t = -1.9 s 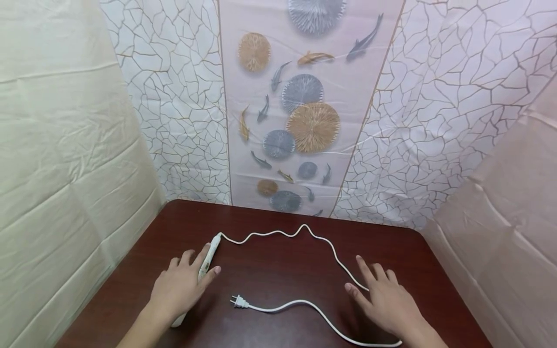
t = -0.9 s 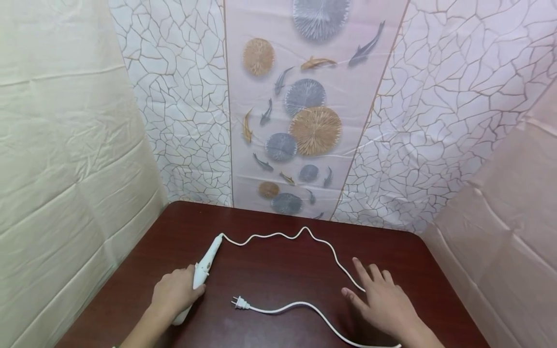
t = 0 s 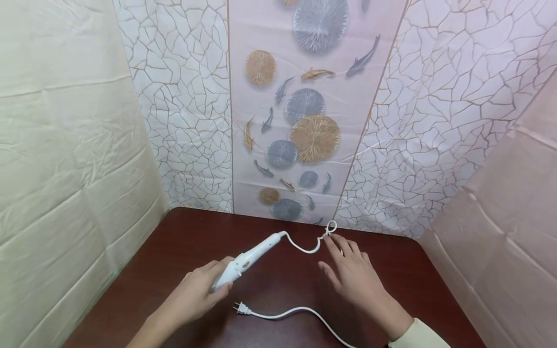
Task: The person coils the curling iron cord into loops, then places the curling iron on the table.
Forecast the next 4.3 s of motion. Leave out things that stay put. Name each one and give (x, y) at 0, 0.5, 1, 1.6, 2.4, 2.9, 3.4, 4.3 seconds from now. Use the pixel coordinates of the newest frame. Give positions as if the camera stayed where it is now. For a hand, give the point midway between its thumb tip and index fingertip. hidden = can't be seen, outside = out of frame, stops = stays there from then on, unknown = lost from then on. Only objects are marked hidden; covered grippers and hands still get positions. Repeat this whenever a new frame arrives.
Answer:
white curling iron with cord: (243, 263) (262, 269) (272, 270) (275, 270) (273, 271) (273, 280) (272, 284) (276, 284)
left hand: (240, 271) (256, 275) (267, 276) (271, 273) (266, 273) (267, 278) (267, 282) (269, 283)
right hand: (326, 247) (323, 254) (324, 259) (322, 265) (315, 277) (318, 278) (319, 272) (316, 267)

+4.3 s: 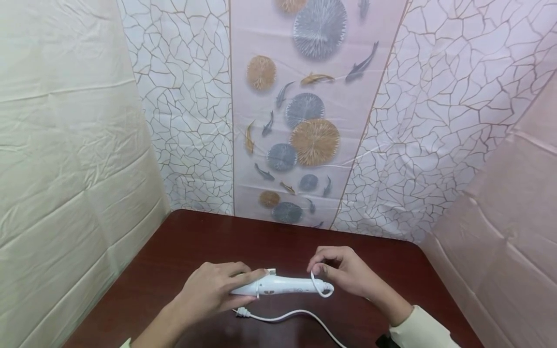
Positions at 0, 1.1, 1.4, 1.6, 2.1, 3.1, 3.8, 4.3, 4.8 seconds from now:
white curling iron with cord: (274, 285) (275, 272) (275, 272) (275, 274) (276, 282) (277, 280) (277, 268) stops
left hand: (268, 284) (268, 272) (268, 272) (269, 273) (268, 280) (273, 280) (271, 268) stops
right hand: (315, 269) (320, 291) (319, 297) (321, 298) (325, 287) (321, 270) (315, 282) (308, 287) (311, 295)

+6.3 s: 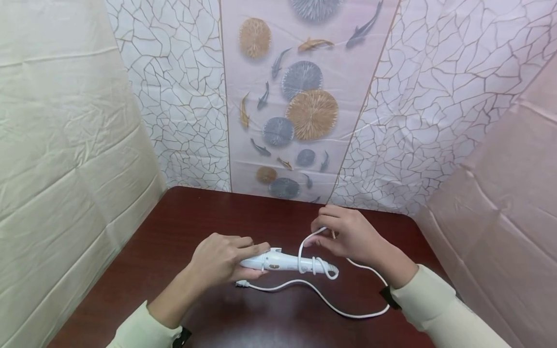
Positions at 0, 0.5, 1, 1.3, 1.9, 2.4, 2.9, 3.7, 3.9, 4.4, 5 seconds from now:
white curling iron with cord: (278, 261) (277, 260) (274, 250) (274, 250) (273, 246) (272, 242) (272, 244) (273, 252) (274, 253) (279, 259) (283, 263)
left hand: (272, 259) (272, 256) (270, 248) (269, 249) (267, 246) (266, 245) (267, 247) (269, 253) (270, 254) (274, 260) (278, 262)
right hand: (317, 239) (312, 247) (316, 257) (318, 259) (313, 258) (306, 263) (298, 267) (299, 254) (299, 246) (306, 234) (312, 238)

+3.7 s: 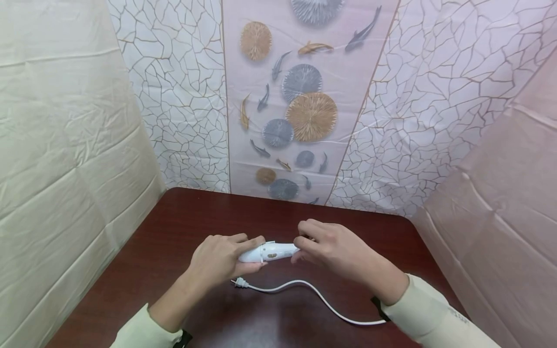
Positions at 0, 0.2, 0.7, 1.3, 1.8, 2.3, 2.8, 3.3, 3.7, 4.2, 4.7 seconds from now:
white curling iron with cord: (273, 251) (274, 253) (280, 259) (283, 263) (281, 260) (280, 255) (279, 252) (277, 245) (277, 245) (279, 248) (280, 253)
left hand: (269, 252) (270, 254) (274, 259) (278, 261) (276, 259) (274, 255) (274, 253) (272, 247) (270, 248) (272, 251) (274, 255)
right hand: (300, 253) (300, 245) (306, 234) (311, 238) (313, 239) (315, 242) (313, 258) (307, 258) (306, 267) (306, 266) (307, 257)

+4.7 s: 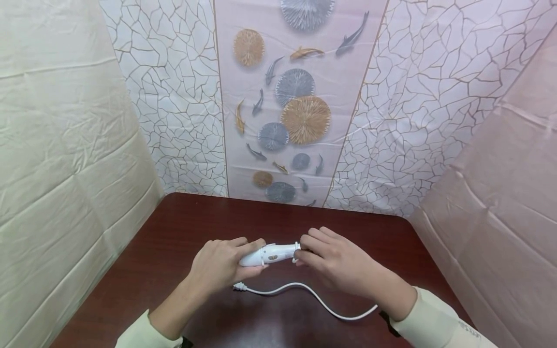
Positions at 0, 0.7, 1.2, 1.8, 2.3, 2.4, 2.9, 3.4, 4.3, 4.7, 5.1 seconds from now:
white curling iron with cord: (275, 253) (277, 257) (278, 263) (281, 265) (281, 265) (281, 265) (277, 252) (274, 247) stops
right hand: (301, 257) (303, 240) (309, 237) (307, 246) (308, 248) (307, 250) (306, 261) (299, 273) (295, 272) (293, 271) (299, 266)

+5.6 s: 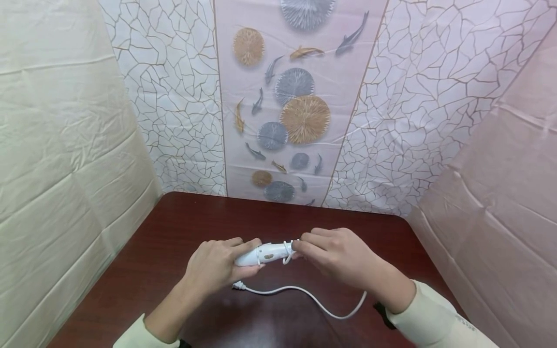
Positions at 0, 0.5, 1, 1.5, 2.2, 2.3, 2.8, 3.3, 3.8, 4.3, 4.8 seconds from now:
white curling iron with cord: (271, 252) (272, 257) (276, 266) (278, 267) (279, 266) (279, 264) (276, 254) stops
left hand: (265, 256) (267, 259) (270, 266) (273, 266) (274, 265) (273, 264) (270, 256) stops
right hand: (300, 251) (307, 239) (304, 243) (305, 245) (300, 251) (300, 252) (304, 260) (293, 265) (291, 269) (289, 270) (287, 272)

